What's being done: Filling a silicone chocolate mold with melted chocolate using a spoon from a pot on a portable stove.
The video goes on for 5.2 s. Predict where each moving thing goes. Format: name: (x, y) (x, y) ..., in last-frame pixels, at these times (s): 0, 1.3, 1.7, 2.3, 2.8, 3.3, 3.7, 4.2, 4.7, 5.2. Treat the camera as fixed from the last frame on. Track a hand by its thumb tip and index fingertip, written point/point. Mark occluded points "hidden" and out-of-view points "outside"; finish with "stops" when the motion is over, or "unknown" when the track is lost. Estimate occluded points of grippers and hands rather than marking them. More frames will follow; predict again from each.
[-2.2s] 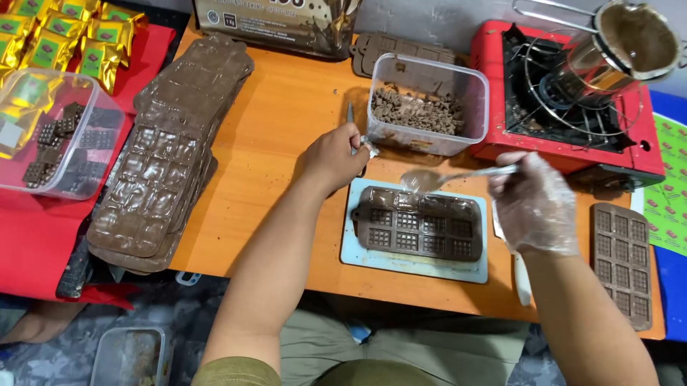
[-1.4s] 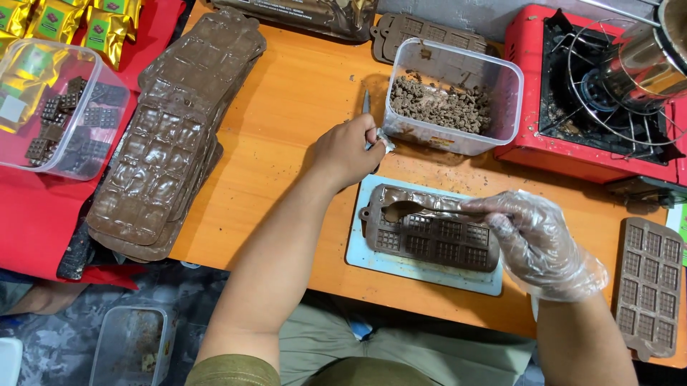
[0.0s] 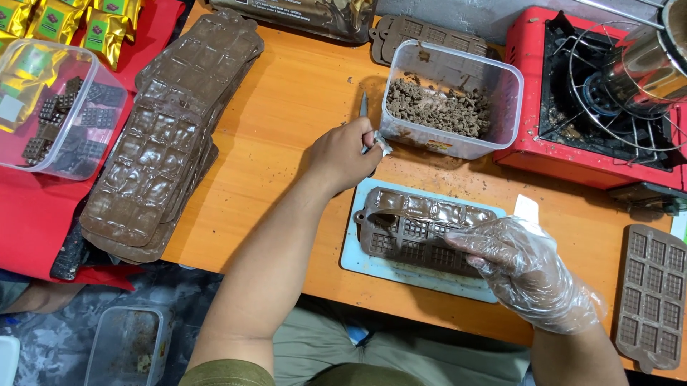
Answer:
metal spoon: (427, 222) (423, 224) (423, 223) (429, 225) (436, 229) stops
right hand: (480, 257)/(454, 240) (480, 255)/(455, 241) (478, 255)/(457, 240) (483, 253)/(461, 242) (491, 253)/(470, 246) (495, 254)/(474, 244) (500, 254)/(475, 245) (503, 256)/(490, 254) (499, 258)/(483, 254) (501, 254)/(473, 246)

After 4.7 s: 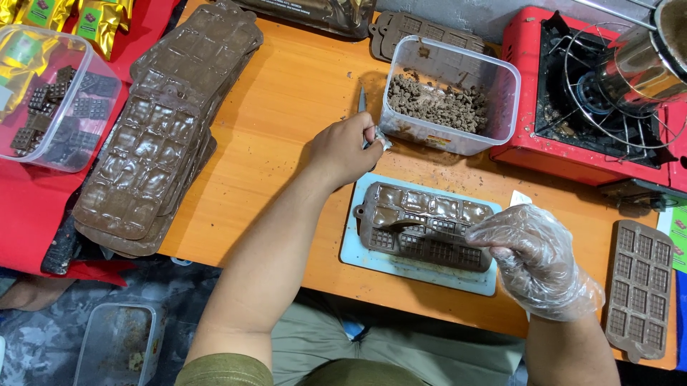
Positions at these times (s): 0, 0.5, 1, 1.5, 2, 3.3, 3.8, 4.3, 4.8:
metal spoon: (437, 227) (437, 225) (437, 222) (431, 216) (426, 216) (449, 220) (462, 220) stops
right hand: (500, 249)/(484, 245) (502, 245)/(474, 238) (503, 245)/(476, 235) (488, 240)/(467, 228) (479, 243)/(459, 228) (504, 240)/(488, 231) (515, 236)/(495, 230) (512, 235)/(491, 231) (513, 234)/(499, 229)

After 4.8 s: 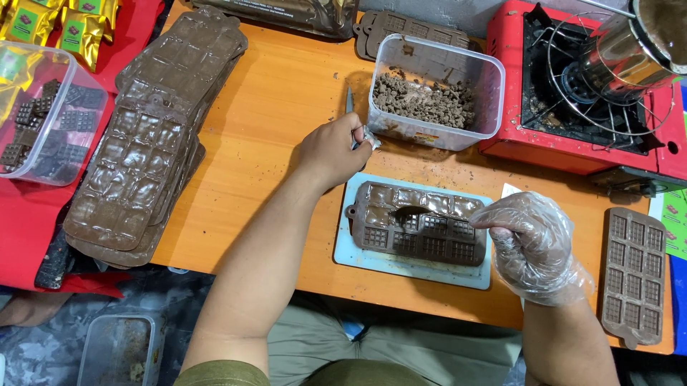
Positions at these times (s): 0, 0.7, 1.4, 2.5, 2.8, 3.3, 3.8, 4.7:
metal spoon: (449, 217) (450, 218) (454, 219) (461, 221) (459, 219) (462, 221) (462, 222) (469, 217)
right hand: (500, 228)/(486, 224) (500, 230)/(489, 229) (500, 229)/(482, 228) (511, 230)/(490, 229) (504, 228)/(491, 229) (510, 229)/(492, 230) (509, 229)/(490, 231) (542, 226)/(515, 223)

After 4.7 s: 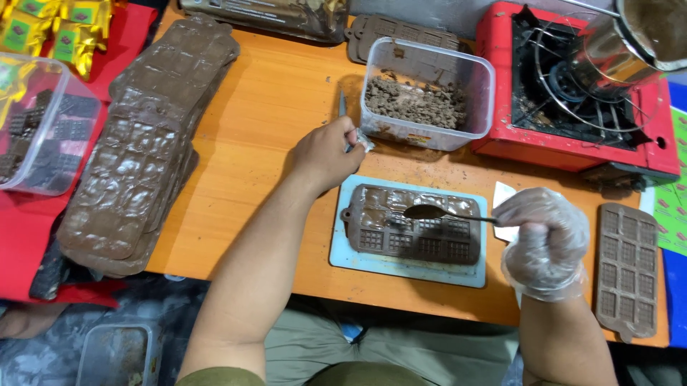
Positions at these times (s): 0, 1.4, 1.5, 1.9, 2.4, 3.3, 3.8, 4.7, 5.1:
metal spoon: (462, 217) (506, 179) (558, 150) outside outside outside outside outside (577, 132)
right hand: (532, 224)/(506, 221) (586, 164)/(572, 168) (638, 145)/(630, 148) outside outside outside outside outside (657, 129)/(648, 135)

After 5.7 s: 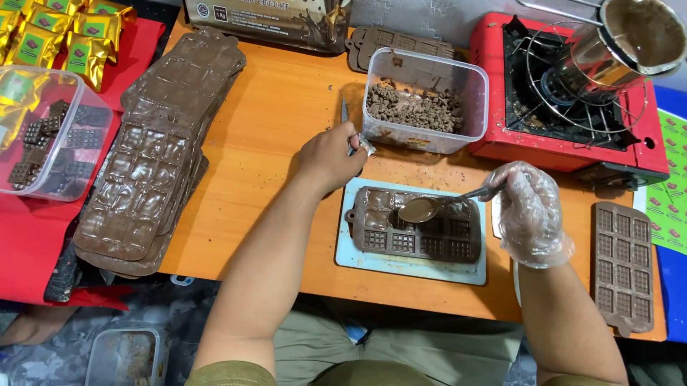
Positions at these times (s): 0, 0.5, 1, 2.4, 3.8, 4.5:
metal spoon: (451, 200) (449, 211) (449, 210) (452, 211) (455, 214) (443, 207)
right hand: (506, 174)/(492, 187) (498, 198)/(483, 208) (499, 202)/(481, 211) (504, 198)/(488, 207) (515, 200)/(497, 206) (503, 201)/(486, 205)

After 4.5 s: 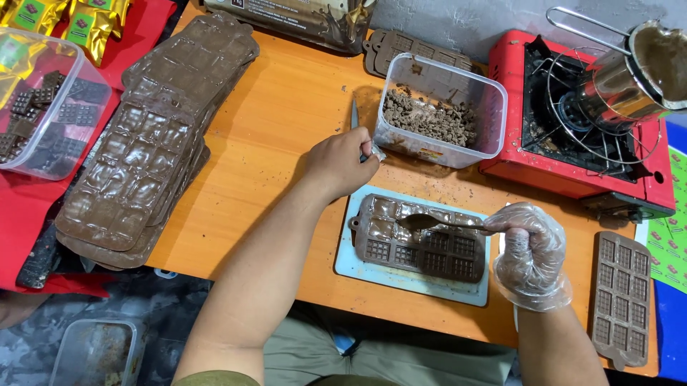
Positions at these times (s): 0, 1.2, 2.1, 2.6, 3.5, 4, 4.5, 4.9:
metal spoon: (453, 225) (467, 233) (451, 230) (458, 225) (455, 223) (516, 208) outside outside
right hand: (517, 225)/(498, 227) (538, 226)/(517, 232) (524, 227)/(510, 228) (527, 224)/(505, 229) (523, 221)/(499, 224) (599, 190)/(574, 195) outside outside

